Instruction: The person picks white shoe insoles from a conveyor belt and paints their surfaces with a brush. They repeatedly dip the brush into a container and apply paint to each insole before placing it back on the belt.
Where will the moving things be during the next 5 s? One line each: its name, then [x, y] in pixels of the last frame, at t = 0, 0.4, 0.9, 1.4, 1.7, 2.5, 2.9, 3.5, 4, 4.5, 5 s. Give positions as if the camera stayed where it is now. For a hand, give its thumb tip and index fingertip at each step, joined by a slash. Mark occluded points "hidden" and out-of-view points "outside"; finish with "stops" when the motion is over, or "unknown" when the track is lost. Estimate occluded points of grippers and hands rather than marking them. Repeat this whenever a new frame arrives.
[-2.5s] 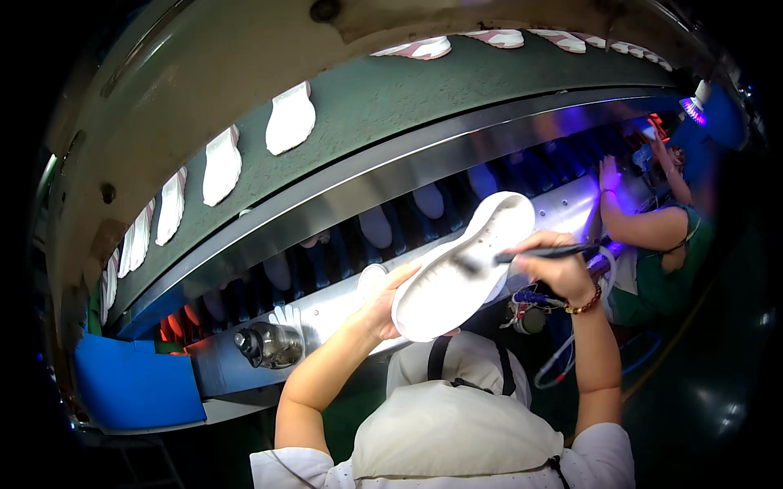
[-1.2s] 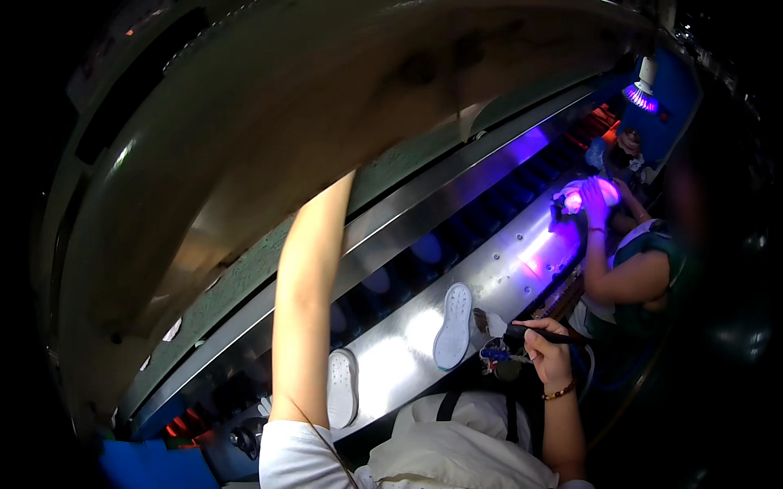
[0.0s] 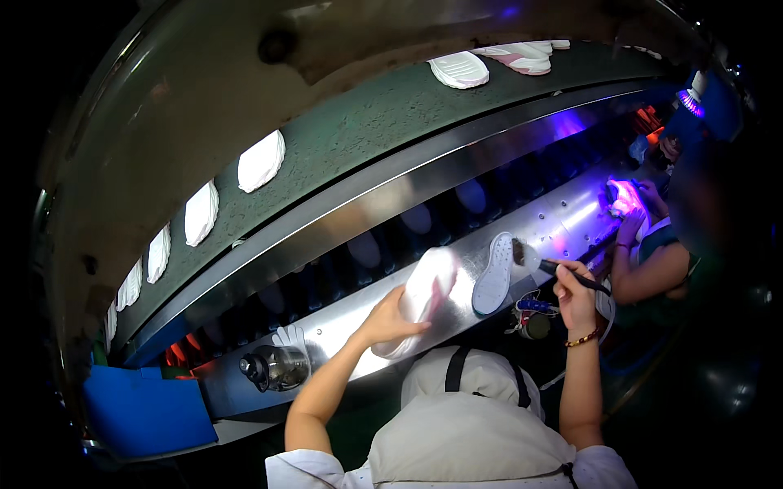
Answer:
black-handled brush: [559, 271] [555, 260] [552, 281] [541, 268] [553, 266] [441, 287] [463, 266] [477, 302] [491, 310] [488, 311] [510, 307]
white and pink insole: [417, 301] [379, 113] [360, 107] stops
white and pink insole: [516, 57] [516, 57] [523, 95] [528, 142] [469, 277] [428, 298] [427, 308] [394, 274] [370, 252] [413, 217] [461, 280]
left hand: [431, 322]/[414, 274] [403, 69]/[370, 67] [541, 65]/[528, 52] [506, 179]/[514, 166] [416, 258]/[493, 280] [386, 290]/[432, 274] [375, 291]/[438, 273] [337, 278]/[392, 238] [313, 260]/[386, 213] [365, 261]/[412, 238] [416, 277]/[455, 283]
right hand: [562, 266]/[560, 261] [556, 259]/[555, 253] [552, 283]/[550, 276] [535, 269]/[534, 263] [551, 267]/[551, 257] [424, 289]/[424, 277] [450, 271]/[447, 262] [465, 322]/[458, 308] [488, 322]/[482, 307] [476, 330]/[466, 318] [505, 324]/[490, 317]

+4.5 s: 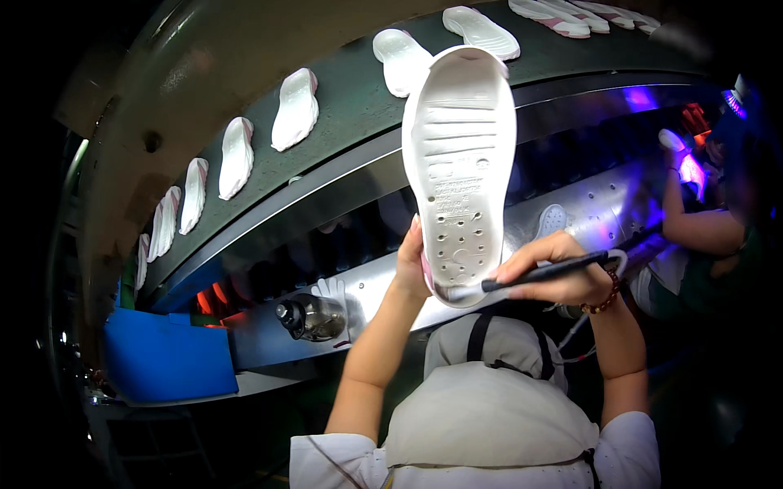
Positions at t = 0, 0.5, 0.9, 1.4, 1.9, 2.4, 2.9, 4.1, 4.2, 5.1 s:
black-handled brush: [529, 276] [551, 274] [566, 303] [568, 282] [543, 322] [550, 279] [544, 285] [587, 254] [592, 274] [554, 260]
white and pink insole: [460, 175] [505, 241] [487, 265] [474, 250] [459, 228] [448, 212] [468, 167] [526, 235] [519, 240] [490, 236]
left hand: [408, 215]/[457, 199] [459, 234]/[497, 246] [450, 235]/[475, 253] [414, 222]/[456, 224] [397, 210]/[458, 187] [376, 201]/[436, 164] [418, 219]/[466, 190] [501, 207]/[504, 227] [495, 212]/[497, 227] [454, 230]/[481, 231]
right hand: [515, 295]/[506, 281] [544, 292]/[530, 282] [558, 316]/[548, 310] [560, 293]/[554, 280] [519, 315]/[517, 306] [539, 296]/[536, 278] [534, 300]/[532, 283] [580, 268]/[574, 261] [585, 284]/[577, 277] [547, 269]/[540, 258]

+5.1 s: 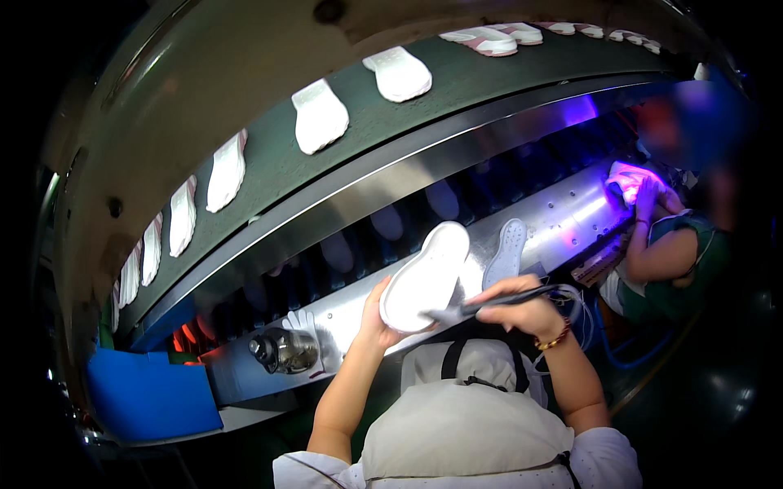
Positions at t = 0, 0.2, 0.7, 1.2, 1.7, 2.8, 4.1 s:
black-handled brush: [489, 303] [576, 243] [595, 276] [597, 266] [598, 264] [570, 262] [473, 264]
white and pink insole: [426, 279] [429, 280] [450, 63] [483, 48] [460, 47] stops
white and pink insole: [481, 42] [481, 42] [481, 42] [481, 42] [509, 44] [541, 121] [441, 281]
left hand: [389, 276]/[419, 272] [393, 273]/[420, 272] [415, 32]/[428, 32] [457, 14]/[467, 25] [521, 38]/[511, 21] [542, 151]/[548, 137] [376, 269]/[437, 248]
right hand: [482, 314]/[475, 302] [581, 244]/[580, 235] [592, 272]/[593, 266] [594, 263]/[592, 259] [593, 259]/[588, 255] [564, 261]/[563, 254] [460, 273]/[457, 264]

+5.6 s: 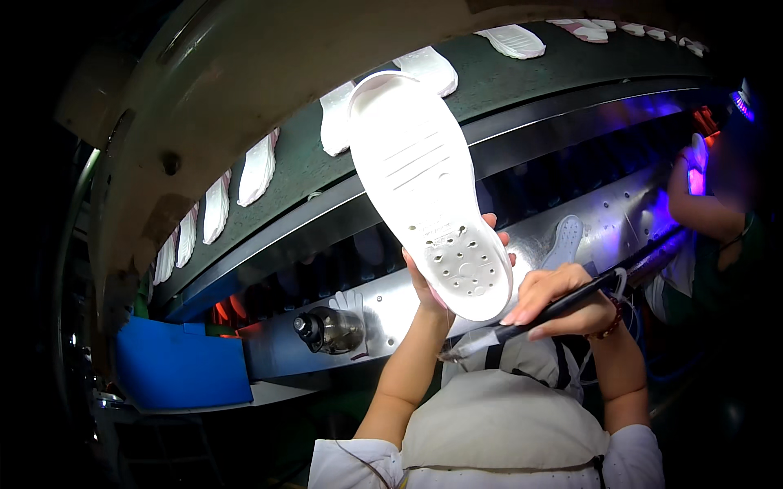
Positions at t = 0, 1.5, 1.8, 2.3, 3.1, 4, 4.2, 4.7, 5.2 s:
black-handled brush: [529, 322] [564, 272] [546, 259] [527, 270] [522, 304] [546, 254] [544, 262] [568, 286] [591, 270]
white and pink insole: [426, 196] [490, 263] [465, 260] [464, 255] [437, 202] [461, 177] [497, 188] [515, 258] [502, 262]
left hand: [391, 250]/[467, 205] [429, 247]/[465, 246] [413, 233]/[475, 209] [401, 233]/[467, 202] [402, 250]/[463, 207] [413, 223]/[457, 197] [441, 211]/[477, 197] [485, 230]/[504, 242] [474, 242]/[485, 255]
right hand: [530, 338]/[524, 324] [562, 290]/[557, 277] [540, 271]/[536, 256] [518, 292]/[516, 278] [521, 314]/[518, 297] [538, 288]/[530, 272] [541, 290]/[529, 276] [563, 302]/[552, 299] [582, 279]/[573, 271]

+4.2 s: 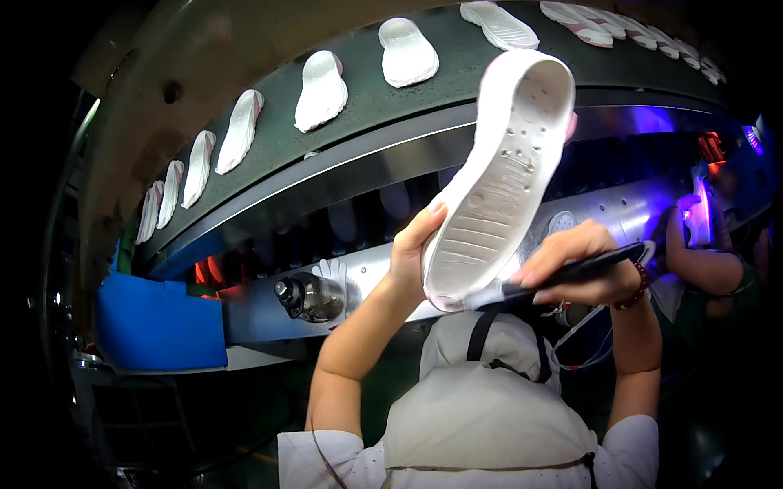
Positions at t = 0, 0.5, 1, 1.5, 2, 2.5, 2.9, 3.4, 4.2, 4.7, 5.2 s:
black-handled brush: [544, 280] [565, 309] [589, 289] [576, 252] [568, 271] [569, 257] [560, 247] [555, 255] [546, 243] [546, 243] hidden
white and pink insole: [502, 181] [510, 258] [494, 259] [515, 252] [471, 234] [409, 269] [409, 269] [409, 269] [409, 269] hidden hidden
left hand: [435, 199]/[478, 188] [481, 226]/[499, 239] [467, 236]/[477, 248] [477, 237]/[500, 247] [440, 234]/[466, 231] [368, 316]/[394, 313] [358, 336]/[371, 344] [401, 330]/[401, 336] [528, 330]/[520, 330] [588, 389]/[576, 385] [610, 425]/[600, 413]
right hand: [533, 302]/[523, 286] [554, 317]/[543, 312] [577, 291]/[569, 282] [562, 257]/[557, 247] [547, 274]/[542, 266] [577, 259]/[572, 257] [568, 262]/[560, 251] [558, 267]/[544, 258] [545, 368]/[535, 364] [578, 371]/[571, 363] [596, 416]/[593, 412]

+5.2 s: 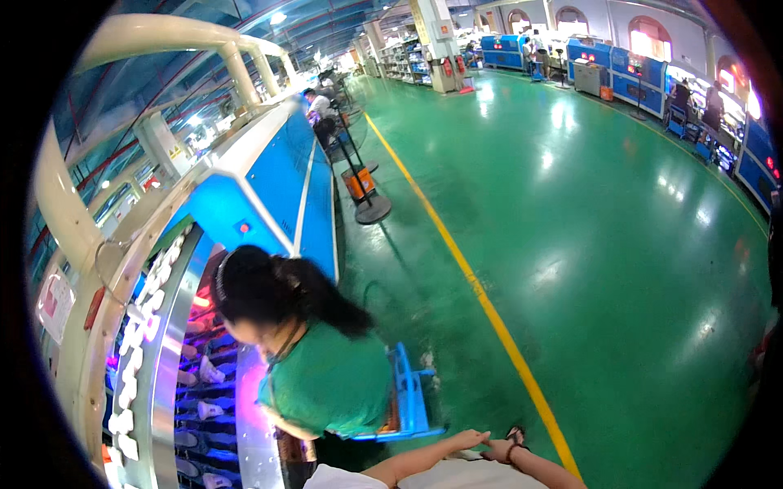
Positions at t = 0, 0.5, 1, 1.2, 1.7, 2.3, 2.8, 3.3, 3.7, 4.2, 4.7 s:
left hand: [490, 439]/[481, 445] [469, 409]/[458, 413] [520, 329]/[513, 335] [544, 281]/[541, 286] [485, 333]/[478, 343] [531, 270]/[529, 277] [502, 264]/[503, 271] [506, 265]/[508, 271] [507, 259]/[509, 264] [483, 220]/[484, 224] [493, 200]/[495, 206]
right hand: [479, 455]/[482, 448] [570, 425]/[574, 423] [591, 369]/[595, 364] [584, 354]/[586, 350] [595, 277]/[593, 276] unknown

